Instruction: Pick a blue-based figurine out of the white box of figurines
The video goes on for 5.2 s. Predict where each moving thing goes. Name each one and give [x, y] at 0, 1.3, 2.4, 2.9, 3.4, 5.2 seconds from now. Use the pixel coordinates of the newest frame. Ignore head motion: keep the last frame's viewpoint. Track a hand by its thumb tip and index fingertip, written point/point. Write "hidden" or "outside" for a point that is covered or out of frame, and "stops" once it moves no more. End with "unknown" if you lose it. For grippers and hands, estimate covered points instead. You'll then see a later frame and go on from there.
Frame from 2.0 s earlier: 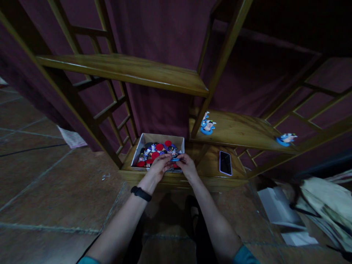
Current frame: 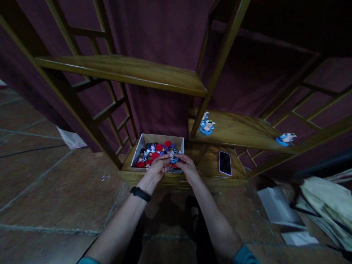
right hand: [176, 163]/[175, 156] [174, 161]/[174, 159] [178, 156]/[176, 157] [177, 157]/[177, 157] [178, 158]/[177, 155] [179, 160]/[178, 157]

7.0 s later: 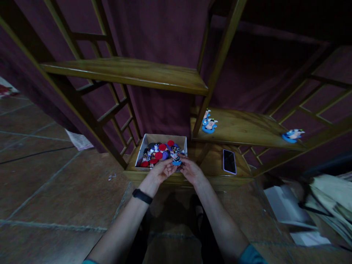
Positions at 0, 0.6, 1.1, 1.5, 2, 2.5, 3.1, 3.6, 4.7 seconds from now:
blue-based figurine with striped body: [176, 159] [176, 159] [176, 159] [175, 158] [170, 157] [167, 157] stops
left hand: [174, 160]/[174, 159] [174, 159]/[175, 159] [174, 160]/[174, 157] [172, 160]/[172, 158] [169, 162]/[167, 158] [170, 164]/[165, 158] stops
right hand: [180, 160]/[179, 155] [179, 160]/[179, 155] [179, 160]/[179, 156] [179, 160]/[179, 156] [174, 162]/[174, 157] [170, 163]/[171, 157] [170, 164]/[170, 157] [170, 163]/[172, 157] [172, 162]/[173, 158]

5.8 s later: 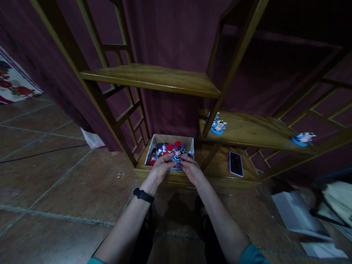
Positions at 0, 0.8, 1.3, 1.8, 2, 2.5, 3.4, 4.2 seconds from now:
blue-based figurine with striped body: [177, 156] [178, 156] [178, 158] [179, 159] [179, 159] [180, 159] [180, 162] [184, 162]
left hand: [179, 163]/[177, 155] [179, 163]/[177, 155] [179, 164]/[178, 155] [179, 165]/[179, 155] [179, 165]/[179, 155] [182, 166]/[181, 158] [180, 169]/[181, 164] [181, 169]/[185, 161]
right hand: [181, 162]/[181, 157] [181, 163]/[181, 155] [181, 164]/[181, 155] [181, 165]/[182, 156] [182, 165]/[182, 156] [183, 165]/[183, 156] [182, 169]/[182, 160] [185, 170]/[184, 160]

